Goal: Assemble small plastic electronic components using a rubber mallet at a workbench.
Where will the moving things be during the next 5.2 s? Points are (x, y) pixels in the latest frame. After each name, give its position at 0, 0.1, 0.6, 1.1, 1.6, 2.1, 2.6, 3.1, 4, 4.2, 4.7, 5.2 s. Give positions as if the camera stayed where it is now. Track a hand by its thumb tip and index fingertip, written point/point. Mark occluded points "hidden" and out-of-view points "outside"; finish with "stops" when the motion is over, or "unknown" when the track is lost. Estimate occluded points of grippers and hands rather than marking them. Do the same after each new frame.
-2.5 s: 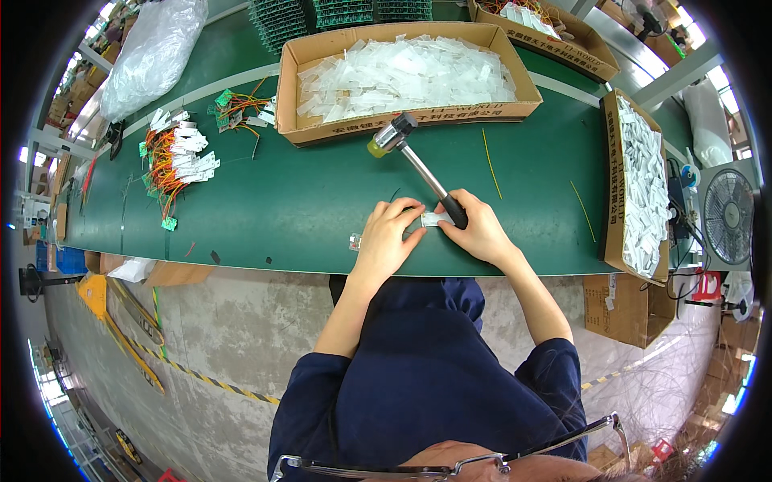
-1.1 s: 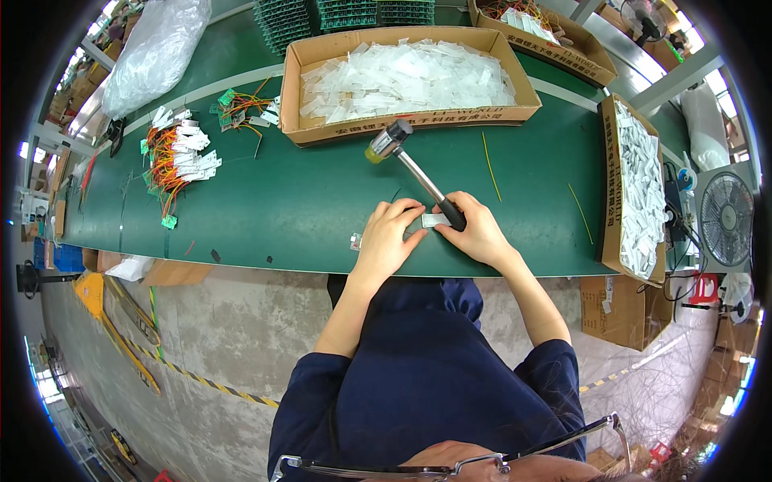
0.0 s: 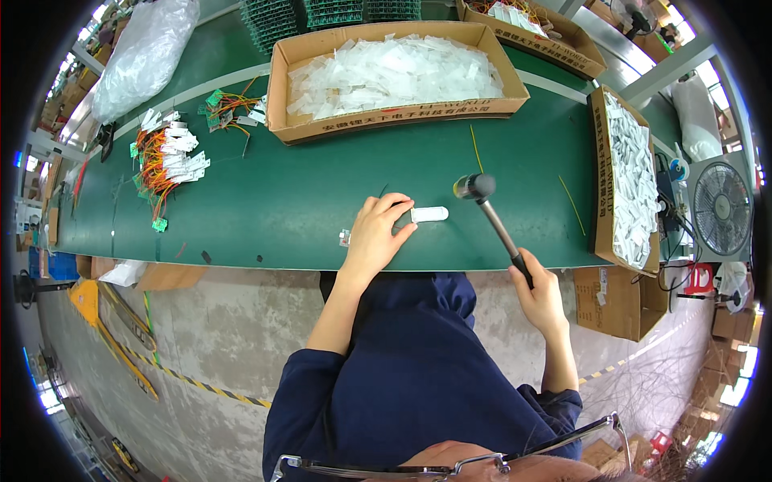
rubber mallet with black and yellow head: (497, 225) (502, 222) (508, 199) (510, 197) (514, 206) (514, 206) (514, 206) (514, 206) (513, 199) (514, 198) (500, 243) (482, 239)
right hand: (511, 271)/(515, 252) (514, 268)/(519, 250) (518, 236)/(530, 225) (517, 230)/(528, 220) (433, 220)/(431, 207) (429, 224)/(426, 212) (431, 224)/(426, 211) (431, 225)/(424, 210) (521, 238)/(529, 230) (521, 241)/(528, 224) (520, 281)/(525, 256) (509, 277)/(513, 253)

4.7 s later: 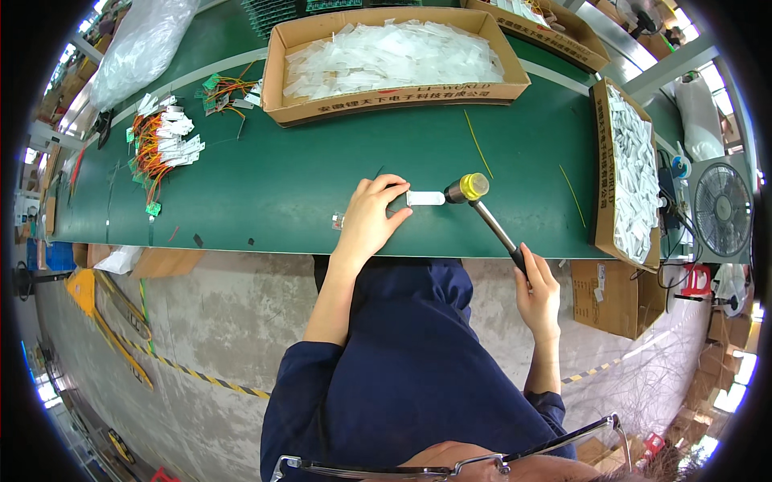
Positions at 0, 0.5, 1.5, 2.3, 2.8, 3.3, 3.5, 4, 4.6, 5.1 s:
rubber mallet with black and yellow head: (497, 230) (479, 225) (540, 196) (542, 203) stops
white plastic module with wires and circuit board: (425, 199) (424, 197) (426, 200) (425, 206) (421, 213) (419, 216) (419, 218) (423, 235) (431, 268) (432, 276)
left hand: (408, 213)/(407, 188) (408, 213)/(406, 187) (408, 214)/(407, 189) (404, 221)/(403, 195) (399, 219)/(399, 200) (402, 213)/(405, 203) (404, 215)/(405, 207) (406, 227)/(409, 222) (411, 259)/(417, 253) (414, 267)/(417, 262)
right hand: (517, 270)/(523, 244) (506, 266)/(510, 240) (543, 231)/(547, 217) (434, 216)/(437, 194) (429, 225)/(428, 204) (431, 228)/(427, 206) (433, 231)/(428, 207) (439, 246)/(430, 222) (439, 279)/(432, 251) (440, 284)/(433, 260)

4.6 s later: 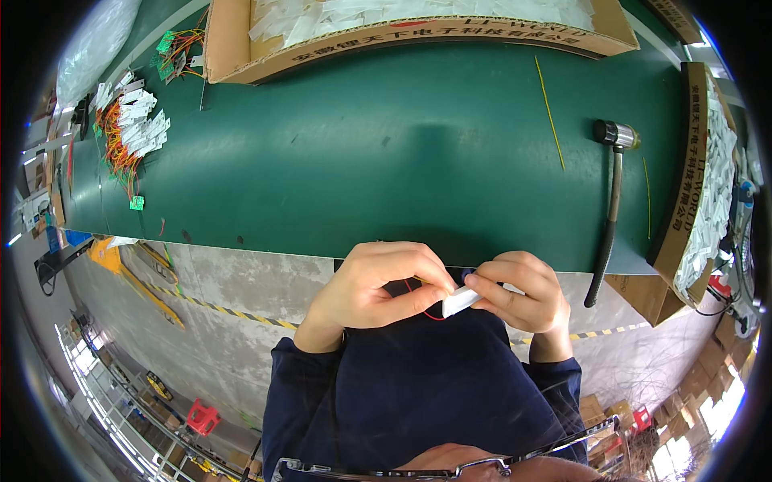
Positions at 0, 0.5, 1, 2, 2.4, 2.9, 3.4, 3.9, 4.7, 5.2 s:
white plastic module with wires and circuit board: (462, 300) (462, 311) (459, 329) (470, 308) (470, 308) (469, 308) (473, 308) (473, 304) (469, 297) (470, 296)
left hand: (438, 289)/(446, 286) (440, 302)/(445, 300) (437, 328)/(442, 321) (440, 301)/(439, 294) (435, 303)/(441, 300) (440, 304)/(442, 303) (450, 309)/(446, 303) (446, 310)/(444, 300) (440, 297)/(441, 296) (450, 299)/(443, 296)
right hand: (470, 301)/(467, 278) (471, 307)/(467, 290) (476, 325)/(469, 310) (468, 309)/(471, 308) (474, 309)/(478, 310) (474, 308)/(478, 312) (476, 307)/(482, 310) (474, 304)/(481, 306) (474, 306)/(474, 307) (475, 299)/(477, 305)

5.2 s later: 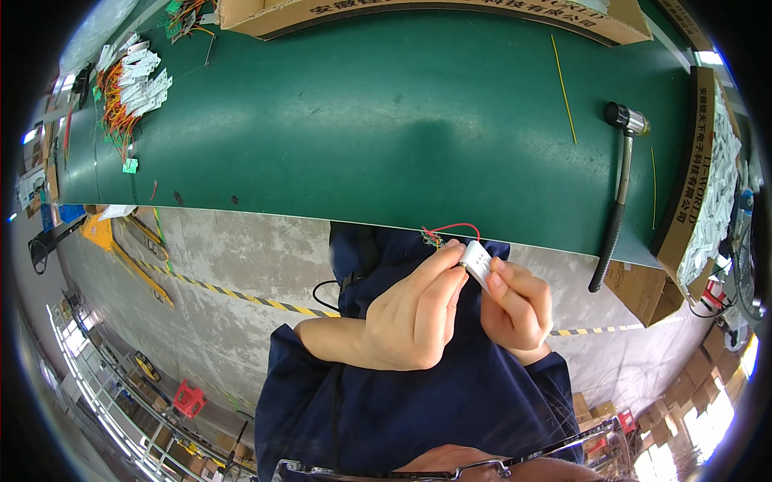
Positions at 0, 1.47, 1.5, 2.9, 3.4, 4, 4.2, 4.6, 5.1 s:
white plastic module with wires and circuit board: (479, 265) (488, 268) (489, 268) (711, 105) hidden hidden hidden hidden hidden
white plastic casing: hidden hidden hidden hidden hidden hidden hidden (725, 179) (506, 149)
left hand: (459, 267)/(452, 262) (463, 264)/(457, 257) (463, 265)/(457, 258) (382, 209)/(384, 196) (364, 182)/(365, 176) (371, 167)/(373, 160) (368, 162)/(370, 156) (369, 161)/(372, 153) (378, 163)/(381, 157)
right hand: (482, 272)/(487, 275) (476, 272)/(495, 266) (477, 272)/(496, 266) (711, 106)/(707, 79) unknown

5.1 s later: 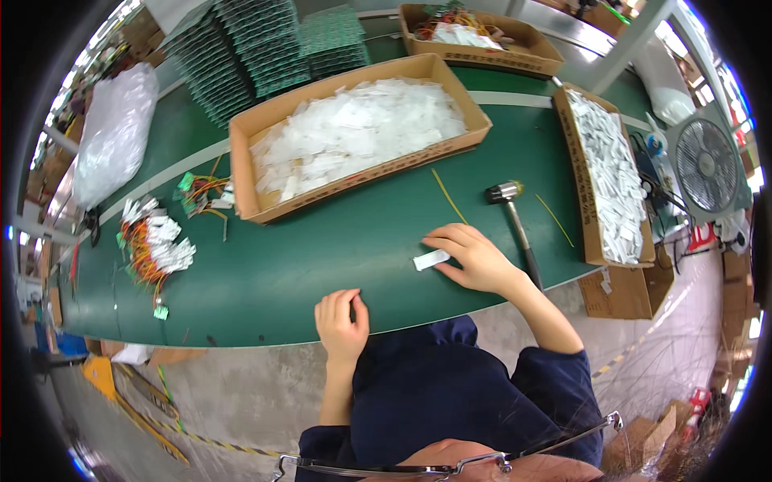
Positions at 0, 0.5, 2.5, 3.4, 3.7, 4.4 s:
white strip with wires and small circuit board: hidden hidden (106, 225) (101, 206) (98, 198) (392, 271)
left hand: (356, 297)/(356, 292) (312, 232)/(310, 228) (97, 224)/(95, 214) (84, 206)/(82, 196) (86, 191)/(84, 180) (395, 275)/(398, 261)

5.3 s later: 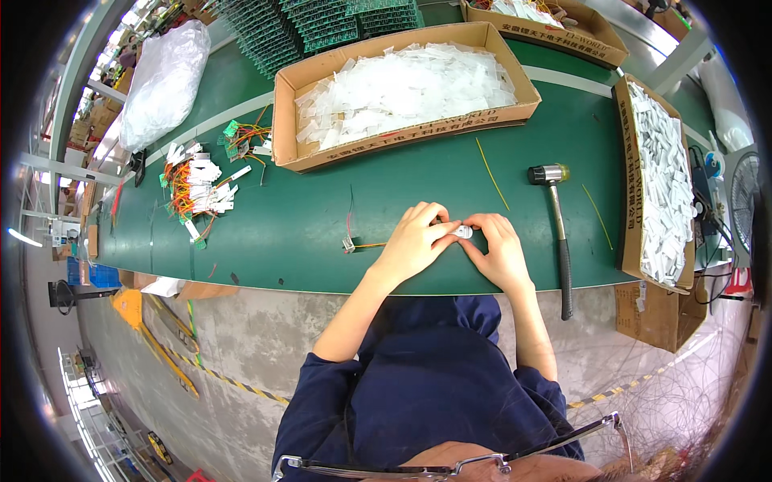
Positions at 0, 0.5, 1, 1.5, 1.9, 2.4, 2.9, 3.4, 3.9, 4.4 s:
white strip with wires and small circuit board: (376, 245) (369, 250) (370, 251) (365, 250) (364, 249) (383, 223) (377, 223) stops
left hand: (455, 239)/(458, 225) (436, 249)/(440, 235) (432, 249)/(442, 238) (431, 245)/(430, 237) (427, 247)/(425, 243) (431, 240)/(431, 232) (431, 244)/(432, 227) (430, 248)/(435, 226) stops
right hand: (465, 241)/(466, 223) (465, 243)/(465, 235) (464, 244)/(462, 235) (462, 247)/(461, 239) (463, 250)/(456, 236) stops

